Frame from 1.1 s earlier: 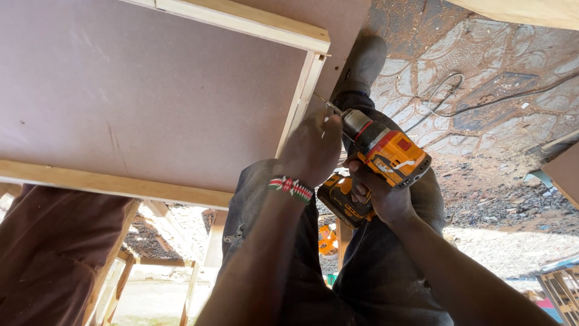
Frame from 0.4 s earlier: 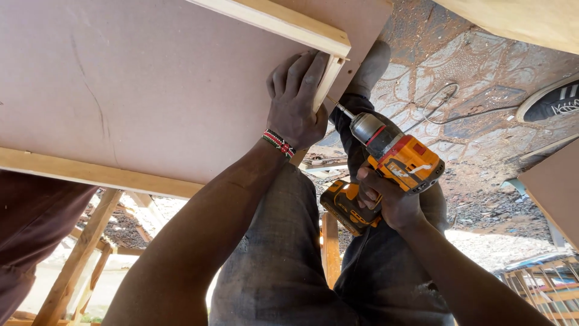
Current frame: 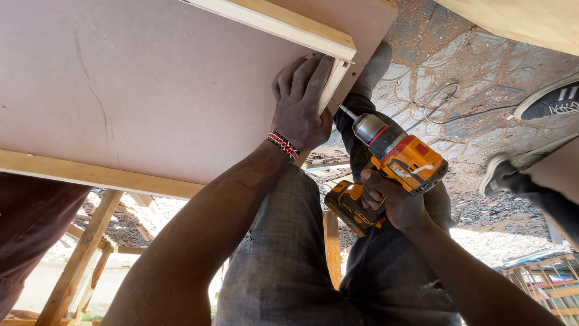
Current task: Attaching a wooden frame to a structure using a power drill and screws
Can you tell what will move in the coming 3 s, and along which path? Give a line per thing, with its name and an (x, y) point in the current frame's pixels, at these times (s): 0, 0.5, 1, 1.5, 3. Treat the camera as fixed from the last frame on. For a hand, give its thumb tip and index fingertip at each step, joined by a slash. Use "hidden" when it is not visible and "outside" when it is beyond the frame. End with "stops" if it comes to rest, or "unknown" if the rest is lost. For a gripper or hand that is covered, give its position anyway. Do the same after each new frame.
orange cordless power drill: (393, 166) (391, 163) (386, 160) (383, 160) (377, 151)
right hand: (361, 173)/(377, 186) (360, 171)/(374, 184) (357, 169)/(370, 181) (353, 166)/(370, 181) (349, 158)/(353, 168)

